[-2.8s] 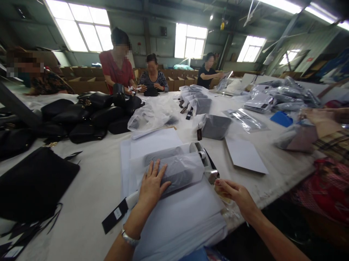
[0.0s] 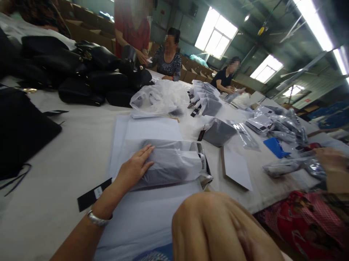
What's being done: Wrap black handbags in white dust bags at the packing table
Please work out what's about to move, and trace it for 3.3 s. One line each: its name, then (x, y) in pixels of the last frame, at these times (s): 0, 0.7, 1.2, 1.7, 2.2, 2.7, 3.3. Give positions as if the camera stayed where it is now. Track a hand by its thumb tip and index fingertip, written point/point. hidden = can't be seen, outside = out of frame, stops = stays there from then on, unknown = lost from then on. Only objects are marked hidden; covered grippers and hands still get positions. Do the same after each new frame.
black handbag in white wrapping: (166, 165) (162, 162) (165, 164) (174, 166) (176, 128) (195, 122) (227, 123)
left hand: (152, 160)/(154, 146) (151, 161)/(148, 140) (150, 161)/(148, 141) (160, 154)/(162, 142) (151, 134)/(148, 123) (173, 129)/(166, 112) (188, 150)/(186, 135)

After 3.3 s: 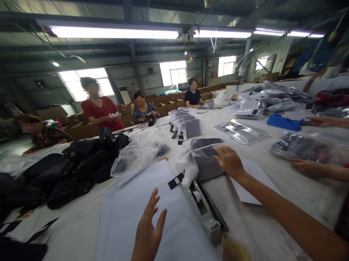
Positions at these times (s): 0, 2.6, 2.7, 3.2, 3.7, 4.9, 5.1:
black handbag with tag: (19, 252) outside outside (157, 239) outside outside outside
white wrapping sheet: (147, 214) (147, 214) (147, 214) (147, 214) (147, 214) outside outside
left hand: (163, 210)/(156, 191) outside outside outside outside outside outside
right hand: (214, 159)/(212, 154) outside outside (159, 260)/outside (163, 246)/(162, 247) outside outside

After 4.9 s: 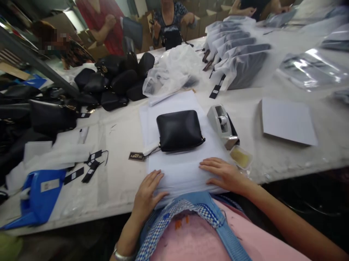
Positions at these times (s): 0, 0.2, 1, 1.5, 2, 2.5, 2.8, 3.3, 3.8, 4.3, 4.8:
black handbag with tag: (179, 130) (179, 130) (179, 130) (179, 130) (179, 130) (179, 130) (183, 151) (178, 146) (177, 147) (177, 144) (177, 147)
white wrapping sheet: (179, 154) (180, 158) (184, 174) (183, 175) (185, 173) (181, 169) (181, 169) (181, 169) (173, 121) (170, 120) (164, 117)
left hand: (165, 191)/(163, 175) (164, 185)/(167, 176) (169, 199)/(171, 187) (173, 192)/(177, 183) (174, 192)/(177, 183) (160, 183)/(163, 174) (164, 162)/(159, 148) (163, 156)/(156, 143) (161, 157)/(154, 145) (161, 155)/(153, 145) (153, 148)/(147, 137)
right hand: (207, 180)/(199, 167) (204, 176)/(198, 171) (211, 194)/(204, 181) (235, 170)/(238, 158) (237, 164)/(232, 158) (238, 164)/(236, 156) (213, 165)/(215, 149) (197, 148)/(196, 134) (184, 106)/(184, 107) (181, 105)/(182, 106) (181, 100)/(182, 100)

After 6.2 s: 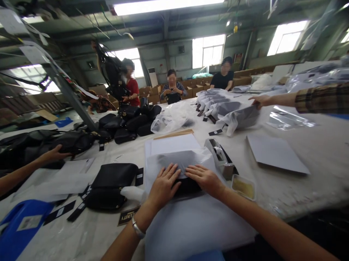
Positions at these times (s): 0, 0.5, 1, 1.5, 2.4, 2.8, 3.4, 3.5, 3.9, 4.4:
white wrapping sheet: (183, 163) (184, 198) (184, 201) (181, 174) (176, 169) (175, 168) (177, 170) (177, 169) (175, 171) (176, 164)
left hand: (179, 183)/(182, 170) (182, 190)/(182, 175) (182, 190)/(182, 174) (181, 183)/(180, 175) (171, 169)/(171, 168) (166, 161)/(170, 156) (175, 171)/(172, 155) (173, 171)/(170, 154) (167, 168)/(169, 168) (169, 174)/(173, 167)
right hand: (194, 176)/(184, 174) (212, 234)/(201, 213) (203, 214)/(203, 216) (191, 170)/(191, 172) (194, 164)/(195, 164) (191, 159)/(194, 159) (188, 163)/(187, 153) (188, 164)/(187, 158) (188, 164)/(186, 159) (191, 180)/(189, 182)

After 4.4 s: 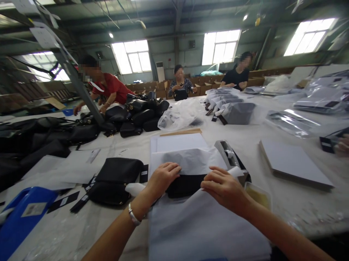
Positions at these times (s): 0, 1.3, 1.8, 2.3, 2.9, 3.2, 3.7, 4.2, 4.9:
left hand: (177, 175)/(182, 168) (172, 169)/(173, 162) (194, 182)/(194, 169) (193, 181)/(193, 166) stops
right hand: (204, 186)/(201, 188) (193, 161)/(193, 160) (195, 156)/(194, 155) (238, 163)/(237, 164) (252, 167)/(249, 167) (249, 181)/(245, 183) (258, 174)/(246, 172) (198, 158)/(202, 158) (226, 147)/(227, 145)

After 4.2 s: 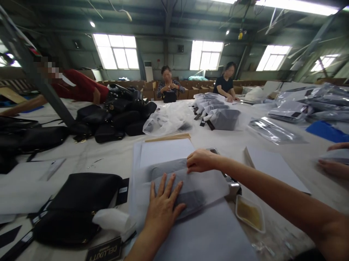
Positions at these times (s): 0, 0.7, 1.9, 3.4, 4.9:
black handbag with tag: (176, 188) (174, 186) (175, 186) (171, 192) (176, 177)
white wrapping sheet: (180, 187) (178, 185) (180, 187) (174, 192) (179, 176)
left hand: (179, 202)/(182, 183) (180, 201)/(182, 182) (182, 202)/(182, 183) (161, 184)/(158, 164) (164, 159)/(164, 149)
right hand: (189, 172)/(193, 171) (218, 157)/(218, 155) (244, 193)/(243, 197) (164, 180)/(169, 175) (189, 189)/(176, 173)

